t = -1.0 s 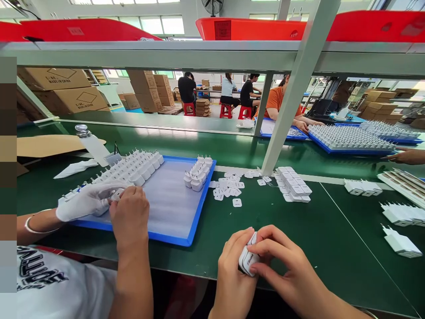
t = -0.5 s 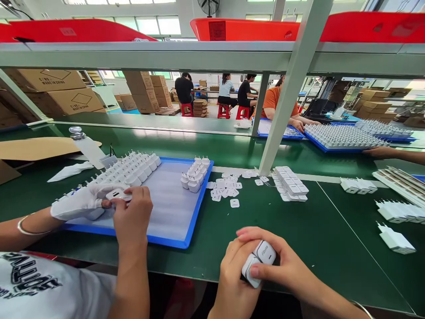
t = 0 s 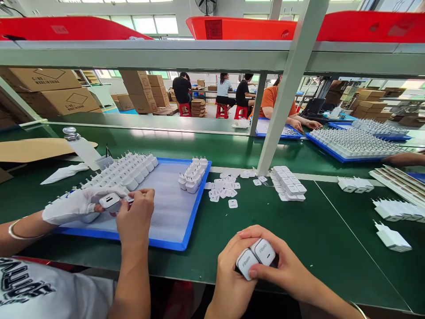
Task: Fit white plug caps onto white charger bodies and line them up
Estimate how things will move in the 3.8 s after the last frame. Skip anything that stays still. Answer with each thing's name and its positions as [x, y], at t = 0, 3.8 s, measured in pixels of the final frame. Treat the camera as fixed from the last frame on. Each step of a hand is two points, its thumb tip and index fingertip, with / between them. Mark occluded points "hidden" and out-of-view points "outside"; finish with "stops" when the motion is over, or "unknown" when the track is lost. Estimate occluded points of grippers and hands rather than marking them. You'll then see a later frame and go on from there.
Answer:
left hand: [120, 190]/[154, 194] [266, 257]/[277, 238]
right hand: [250, 273]/[240, 240] [277, 269]/[269, 232]

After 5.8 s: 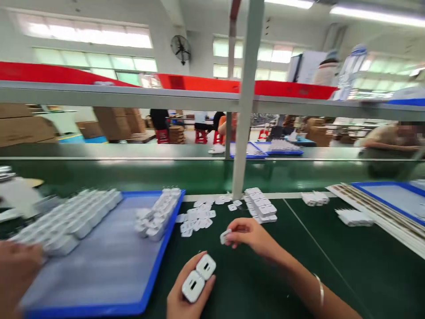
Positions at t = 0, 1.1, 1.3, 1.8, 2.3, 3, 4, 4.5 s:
white charger body: hidden [197, 301] [197, 301] [198, 304] [198, 301] [198, 304] [188, 291] [190, 296]
white plug cap: [226, 237] [210, 280] [210, 281] [212, 283] [212, 282] [212, 285] [203, 275] [205, 278]
right hand: [225, 238]/[227, 236] [209, 278]/[210, 271] [210, 279]/[210, 272] [211, 284]/[214, 265] [210, 284]/[214, 266] [201, 284]/[191, 279] [202, 203]/[205, 201] [215, 231]/[216, 231]

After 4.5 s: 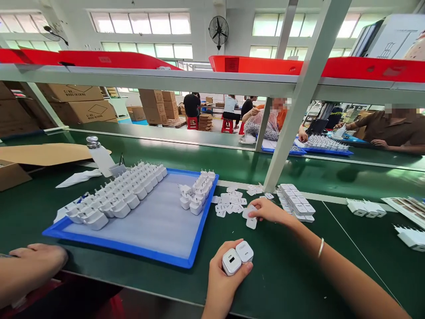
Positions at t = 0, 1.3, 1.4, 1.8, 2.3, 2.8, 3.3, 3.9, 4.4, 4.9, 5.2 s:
white charger body: [244, 253] [254, 261] [255, 261] [251, 258] [251, 257] [246, 253] [242, 249] [244, 250] [243, 241] stops
white charger body: [231, 261] [240, 270] [240, 270] [240, 272] [242, 271] [238, 271] [231, 265] [232, 250] [244, 262] [246, 267] [246, 268]
white plug cap: [244, 252] [254, 261] [254, 261] [252, 259] [249, 256] [247, 253] [242, 249] hidden hidden hidden hidden
white plug cap: [249, 212] [250, 241] [255, 237] [252, 270] [259, 254] [261, 257] [255, 255] [256, 229] [260, 248] [255, 265] [255, 266]
left hand: [253, 262]/[245, 245] [260, 275]/[256, 250] [260, 275]/[255, 250] [261, 272]/[257, 250] [261, 269]/[256, 249] [251, 263]/[245, 244] [249, 259]/[240, 242] [245, 250]/[227, 228] [248, 271]/[242, 248] [244, 277]/[246, 257] [246, 278]/[248, 259]
right hand: [248, 214]/[248, 214] [254, 242]/[253, 243] [258, 239]/[260, 242] [252, 268]/[257, 268] [259, 255]/[259, 251] [257, 253]/[259, 254] [255, 257]/[257, 256] [255, 231]/[259, 232] [260, 247]/[249, 239] [256, 262]/[253, 259] [255, 264]/[252, 260]

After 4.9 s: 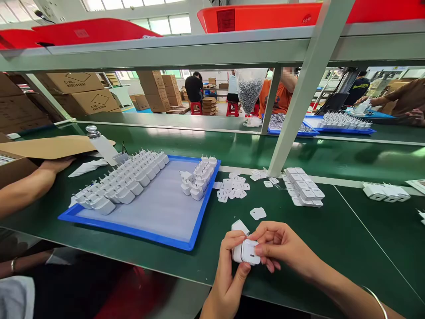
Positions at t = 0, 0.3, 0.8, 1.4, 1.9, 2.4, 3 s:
white charger body: [240, 228] [240, 228] [240, 228] [240, 228] [240, 228] [240, 231] [190, 268]
white charger body: [242, 253] [242, 254] [245, 255] [247, 252] [236, 258] [222, 257] [163, 213]
white plug cap: [251, 252] [251, 253] [254, 255] [253, 253] [237, 259] [224, 259] hidden
left hand: [241, 262]/[243, 243] [242, 263]/[245, 245] [245, 264]/[249, 245] [245, 260]/[249, 244] [244, 270]/[243, 246] [219, 244]/[227, 254] [172, 210]/[166, 208]
right hand: [252, 250]/[250, 245] [251, 251]/[249, 246] [253, 257]/[252, 246] [250, 255]/[253, 239] [253, 232]/[245, 237] [239, 242]/[240, 225] [182, 285]/[183, 255]

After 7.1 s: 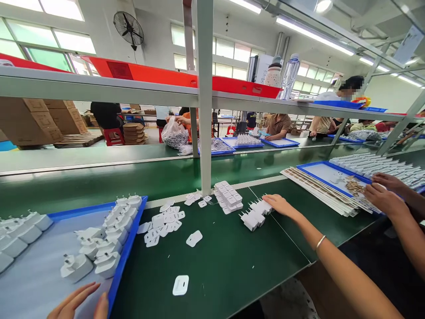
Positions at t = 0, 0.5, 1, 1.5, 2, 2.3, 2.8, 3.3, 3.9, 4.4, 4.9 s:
pair of white chargers: [251, 221] [248, 226] [236, 246] [189, 294] [172, 288] [174, 272] [185, 285] [189, 289] [192, 291] [188, 295] [187, 295]
white plug cap: hidden hidden hidden hidden [199, 231] [196, 243] [189, 273] [193, 275] [196, 278] [191, 280] [190, 282]
right hand: [263, 199]/[263, 199] [252, 238]/[245, 213] [236, 253]/[237, 227] [200, 265]/[193, 243] [197, 236]/[200, 236] [191, 246]/[199, 248] [191, 273]/[177, 273] [195, 278]/[182, 273] [197, 281]/[193, 261] [189, 283]/[187, 271] [183, 293]/[187, 276]

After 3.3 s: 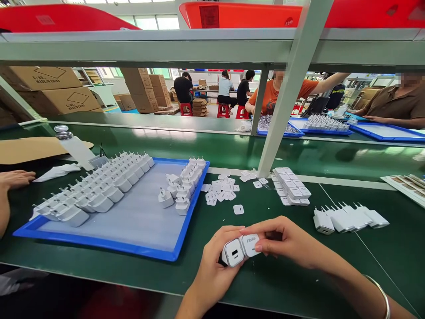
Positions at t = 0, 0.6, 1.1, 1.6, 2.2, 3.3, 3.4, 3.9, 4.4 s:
pair of white chargers: [240, 250] [243, 253] [239, 254] [237, 253] [201, 242] [229, 244] [230, 246] [231, 247] [234, 250]
white plug cap: [251, 245] [253, 248] [249, 248] [248, 249] [208, 236] hidden hidden hidden hidden
white plug cap: hidden hidden hidden hidden [232, 252] [237, 249] [235, 253] [241, 247] [233, 256]
left hand: [246, 255]/[249, 236] [244, 256]/[251, 240] [247, 259]/[247, 241] [249, 261]/[247, 244] [214, 247]/[203, 232] [225, 249]/[229, 231] [226, 251]/[232, 233] stops
right hand: [254, 248]/[240, 236] [255, 253]/[250, 231] [249, 251]/[245, 237] [242, 257]/[244, 241] [236, 248]/[236, 237] [231, 254]/[237, 246] [233, 255]/[237, 245] [239, 254]/[246, 252] [235, 254]/[228, 252]

